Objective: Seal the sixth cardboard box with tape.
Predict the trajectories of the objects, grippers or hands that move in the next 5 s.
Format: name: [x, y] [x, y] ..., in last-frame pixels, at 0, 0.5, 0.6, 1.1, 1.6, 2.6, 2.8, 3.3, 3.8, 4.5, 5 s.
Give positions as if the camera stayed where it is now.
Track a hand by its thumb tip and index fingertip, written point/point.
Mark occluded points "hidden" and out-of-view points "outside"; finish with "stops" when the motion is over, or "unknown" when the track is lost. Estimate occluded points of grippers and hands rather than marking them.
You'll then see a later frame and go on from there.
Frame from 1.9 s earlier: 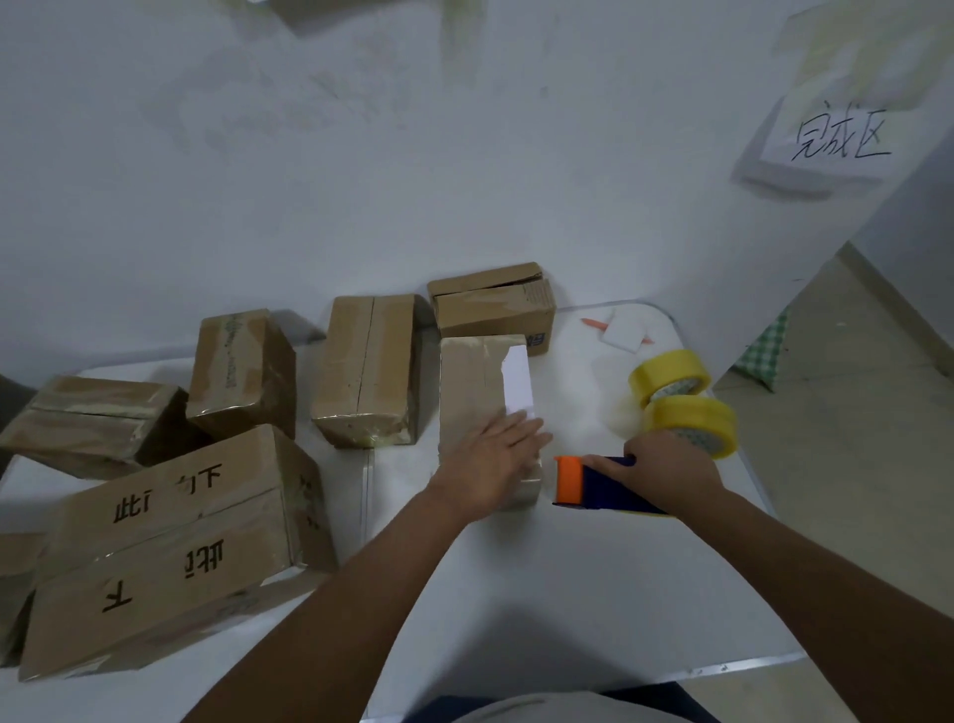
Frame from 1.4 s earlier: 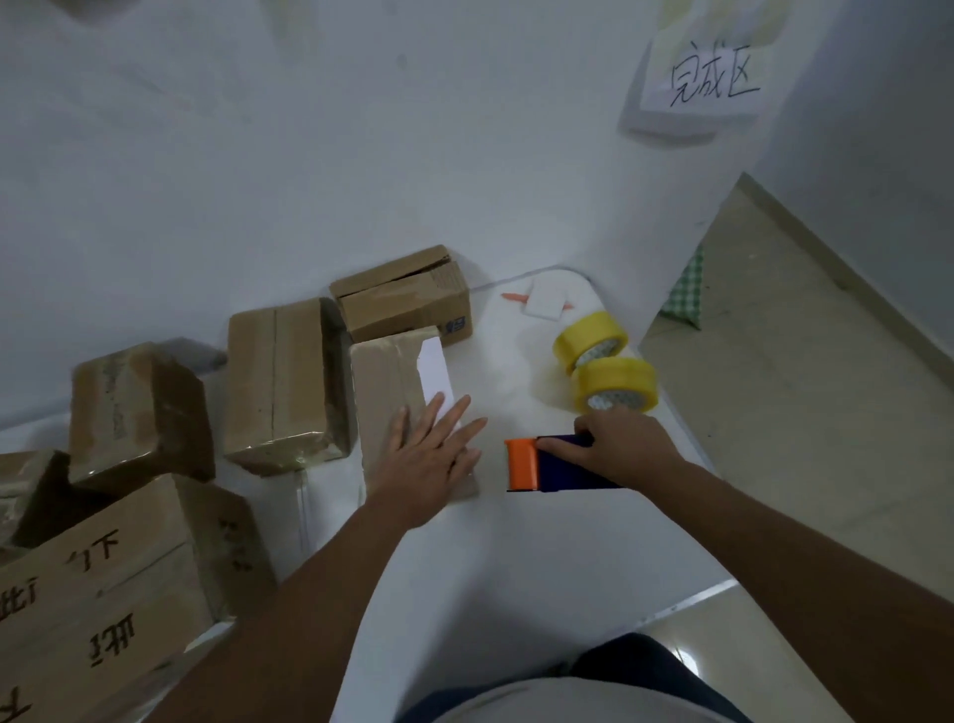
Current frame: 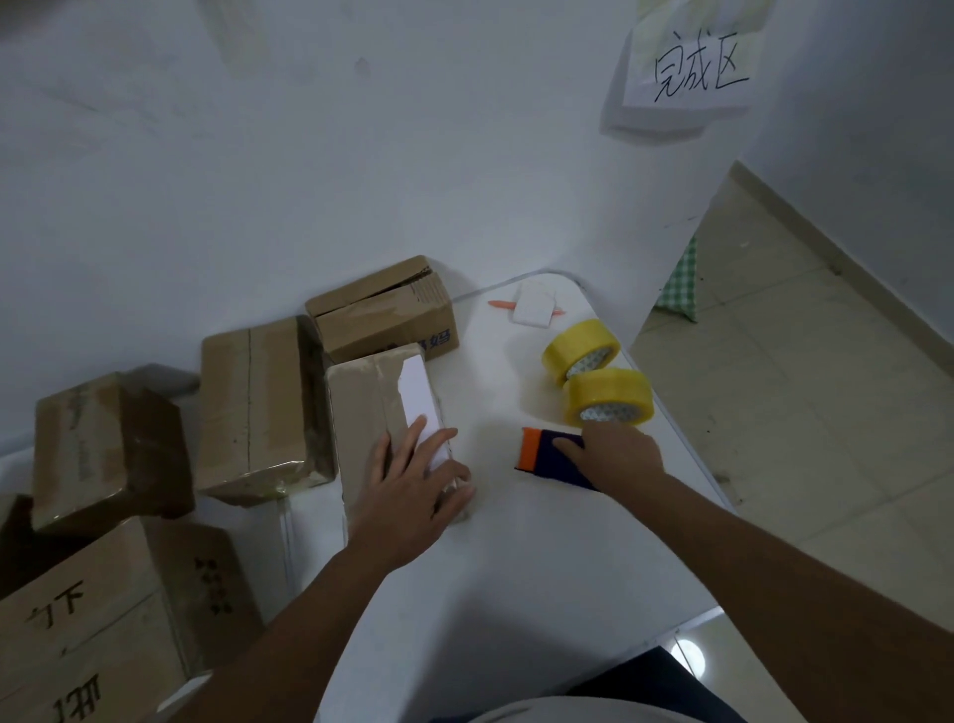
cardboard box with white label: [394, 438] [391, 443] [401, 447] [388, 478] [393, 469] [394, 469] [393, 465] [393, 465] [392, 464] [389, 484] [385, 481]
orange and blue tape dispenser: [572, 459] [546, 466] stops
left hand: [467, 477]/[461, 474] [466, 485]/[470, 461] [470, 497]/[474, 468] [445, 506]/[452, 469] [451, 542]/[446, 482] [448, 546]/[440, 475] [446, 544]/[439, 473] [446, 543]/[437, 474] [448, 544]/[440, 478] [396, 485]/[410, 457] [324, 586]/[364, 590]
right hand: [560, 437]/[597, 458] [514, 469]/[505, 472] [496, 471]/[483, 478] [508, 507]/[501, 494] [510, 499]/[516, 480] [489, 476]/[474, 454] [469, 482]/[456, 460] [490, 499]/[469, 473] [452, 540]/[459, 471] [441, 561]/[450, 480] [348, 594]/[344, 503]

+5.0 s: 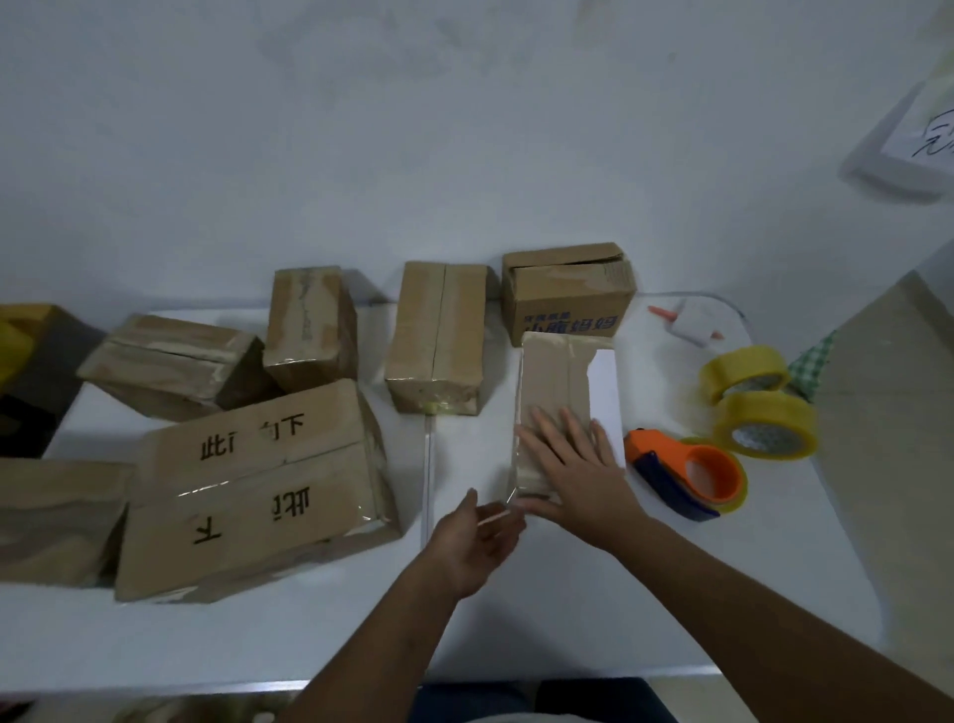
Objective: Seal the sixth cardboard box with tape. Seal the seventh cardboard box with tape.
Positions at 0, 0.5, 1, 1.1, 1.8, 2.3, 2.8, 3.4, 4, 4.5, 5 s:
cardboard box with white label: [568, 417] [567, 418] [567, 420] [566, 418] [568, 418] [568, 421] [568, 426] [491, 423] [487, 432] stops
small cardboard box with blue print: [568, 291] [568, 291] [568, 291] [568, 291] [568, 291] [568, 291] [568, 291] [568, 291] [569, 290] [565, 307] [580, 318]
left hand: [477, 492]/[509, 508] [462, 471]/[477, 477] [473, 473]/[478, 477] [483, 469]/[490, 473] [495, 465]/[509, 463] [518, 495]/[517, 473] [481, 462]/[495, 447] [492, 468]/[503, 407] [535, 315]/[532, 292] [557, 305]/[522, 265] [566, 327]/[558, 282]
right hand: [513, 501]/[522, 426] [520, 496]/[523, 427] [520, 490]/[522, 427] [519, 491]/[523, 428] [518, 492]/[524, 432] [525, 520]/[525, 435] [595, 418]/[615, 396] [610, 421]/[607, 419] [653, 311]/[656, 309] [628, 292]/[634, 291] [643, 318]/[651, 313]

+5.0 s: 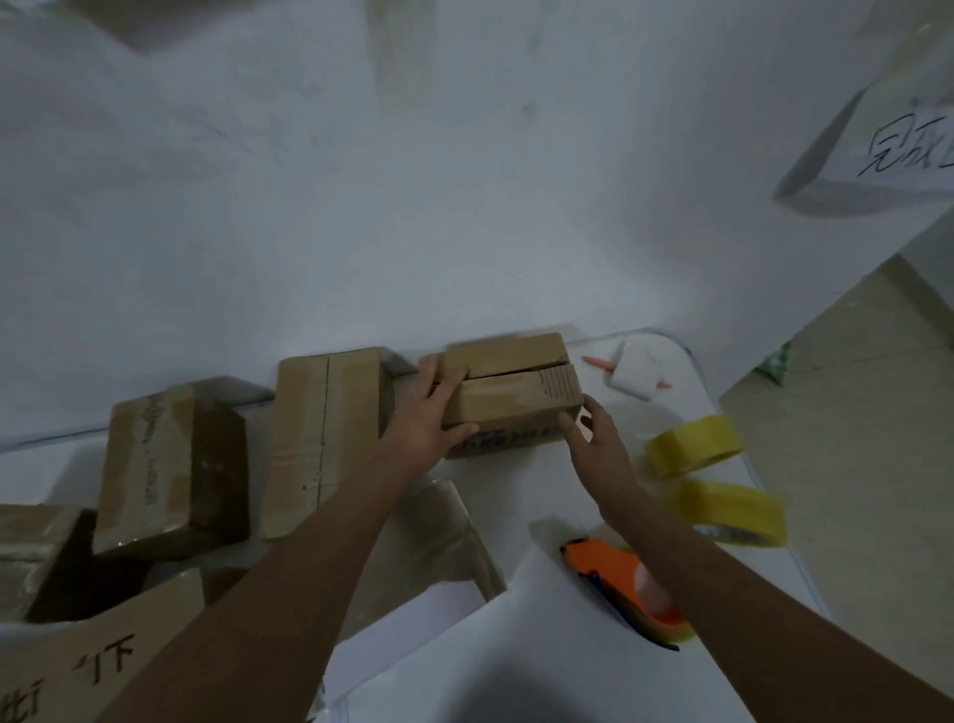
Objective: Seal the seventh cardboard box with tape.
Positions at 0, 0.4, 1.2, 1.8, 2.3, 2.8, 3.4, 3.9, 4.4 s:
small cardboard box with blue print: [502, 392] [521, 372] [606, 615] outside outside outside outside outside outside
orange and blue tape dispenser: [629, 590] [629, 590] [629, 590] [629, 590] [629, 590] [636, 579] [688, 599] outside outside
left hand: [476, 427]/[462, 368] [492, 401]/[473, 330] [550, 712]/[553, 633] outside outside outside outside outside outside
right hand: [562, 412]/[576, 394] [612, 374]/[613, 377] [762, 664]/[750, 645] outside [706, 704]/[689, 687] [621, 622]/[640, 591] [701, 590]/[711, 614] outside outside

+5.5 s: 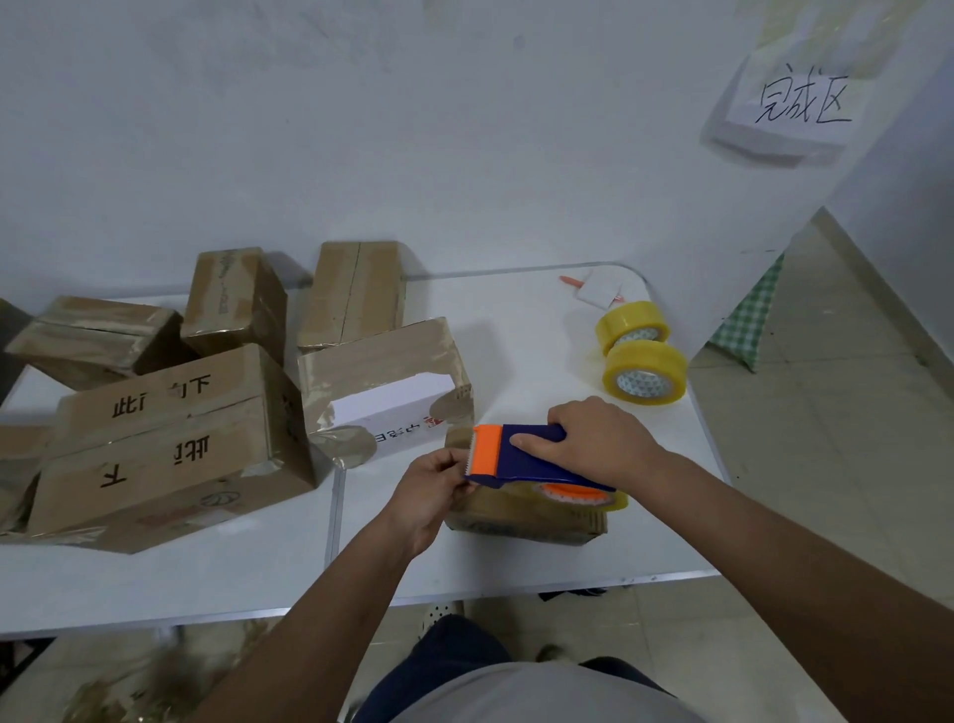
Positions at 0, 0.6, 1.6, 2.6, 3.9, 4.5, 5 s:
small cardboard box with blue print: [526, 492] [526, 492] [526, 492] [526, 492] [528, 483] [495, 475] [496, 477]
orange and blue tape dispenser: [543, 464] [565, 473] [517, 466] [515, 464] [633, 490] [596, 511] [650, 535]
left hand: [475, 458]/[487, 460] [474, 447]/[477, 458] [426, 465]/[430, 473] [446, 501]/[439, 431] [550, 532]/[533, 434] [530, 533]/[527, 438] [533, 530]/[533, 436]
right hand: [510, 432]/[552, 440] [526, 445]/[579, 449] [488, 441]/[537, 443] [482, 441]/[528, 436] [597, 463]/[649, 480] [568, 479]/[609, 505] [624, 505]/[656, 528]

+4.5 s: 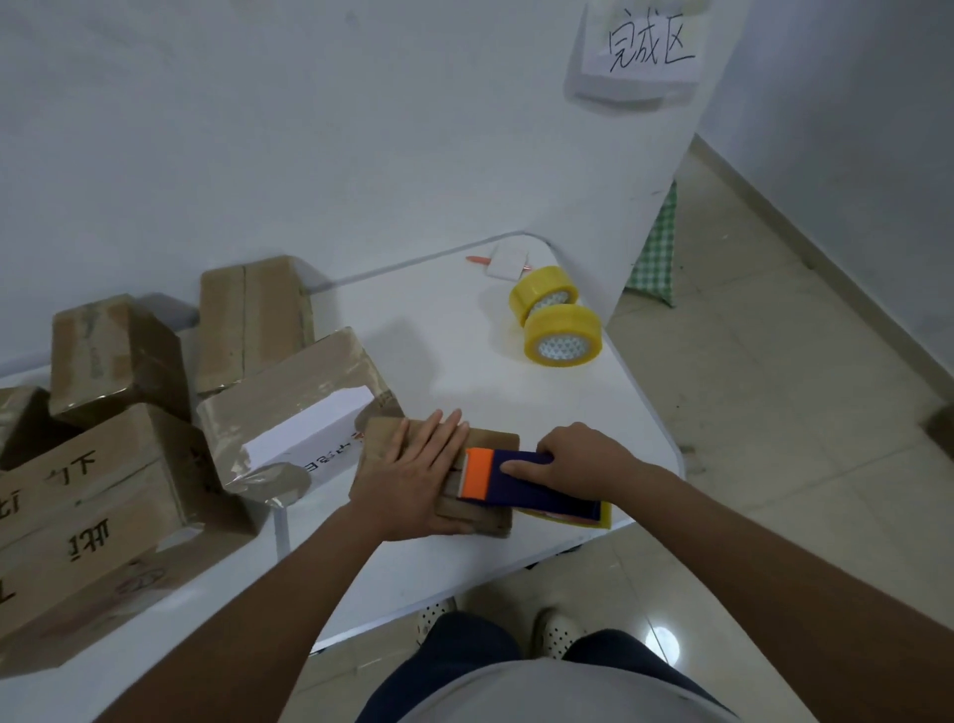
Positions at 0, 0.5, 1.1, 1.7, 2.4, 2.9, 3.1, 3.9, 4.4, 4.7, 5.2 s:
small cardboard box with blue print: [437, 474] [437, 476] [414, 474] [416, 474] [412, 475] [455, 476] [474, 438] [455, 419] [450, 417] [449, 420] [441, 420]
orange and blue tape dispenser: [534, 486] [589, 494] [553, 513] [604, 522] [556, 516] [588, 449] [582, 438] [566, 452] stops
left hand: [479, 523]/[459, 429] [480, 520]/[464, 427] [491, 464]/[483, 417] [493, 461]/[480, 414] [491, 488]/[472, 439] [525, 536]/[532, 471] [512, 511]/[522, 446] [460, 494]/[458, 416] [464, 491]/[452, 415] [468, 490]/[460, 426] [448, 487]/[463, 451]
right hand: [502, 462]/[548, 475] [561, 472]/[596, 484] [530, 492]/[562, 509] [579, 501]/[617, 516] [538, 490]/[548, 492] [582, 432]/[596, 420] [580, 436]/[590, 417] [457, 503]/[453, 482] [515, 469]/[500, 458] [540, 460]/[529, 450] [544, 471]/[560, 463]

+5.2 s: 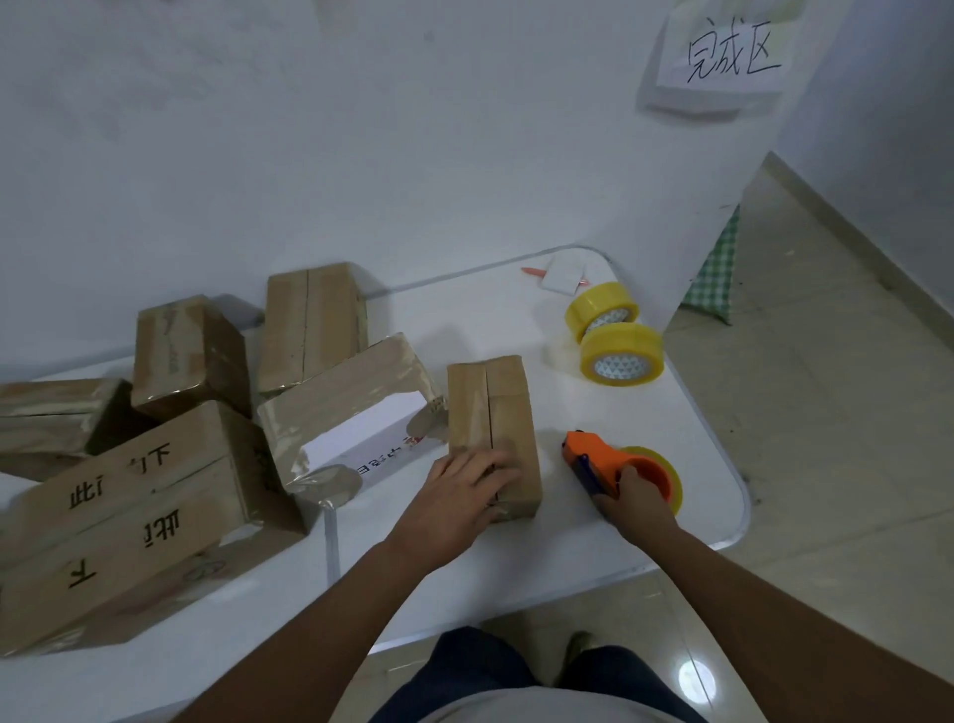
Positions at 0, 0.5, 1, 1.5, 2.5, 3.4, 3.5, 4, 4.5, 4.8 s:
orange and blue tape dispenser: [623, 474] [598, 463] [611, 474] [601, 475] [620, 495] [624, 489] [625, 487] [601, 496] stops
left hand: [500, 506]/[517, 470] [497, 505]/[517, 474] [532, 425]/[552, 443] [526, 443]/[539, 444] [430, 463]/[433, 465] [411, 489]/[415, 494] [414, 487]/[418, 496] [447, 482]/[416, 487] [423, 481]/[419, 486] [393, 488]/[410, 489]
right hand: [597, 495]/[614, 488] [620, 458]/[616, 473] [616, 442]/[635, 475] [593, 443]/[610, 460] [585, 459]/[634, 483] [582, 462]/[642, 477] [582, 460]/[642, 477] [562, 463]/[620, 482] stops

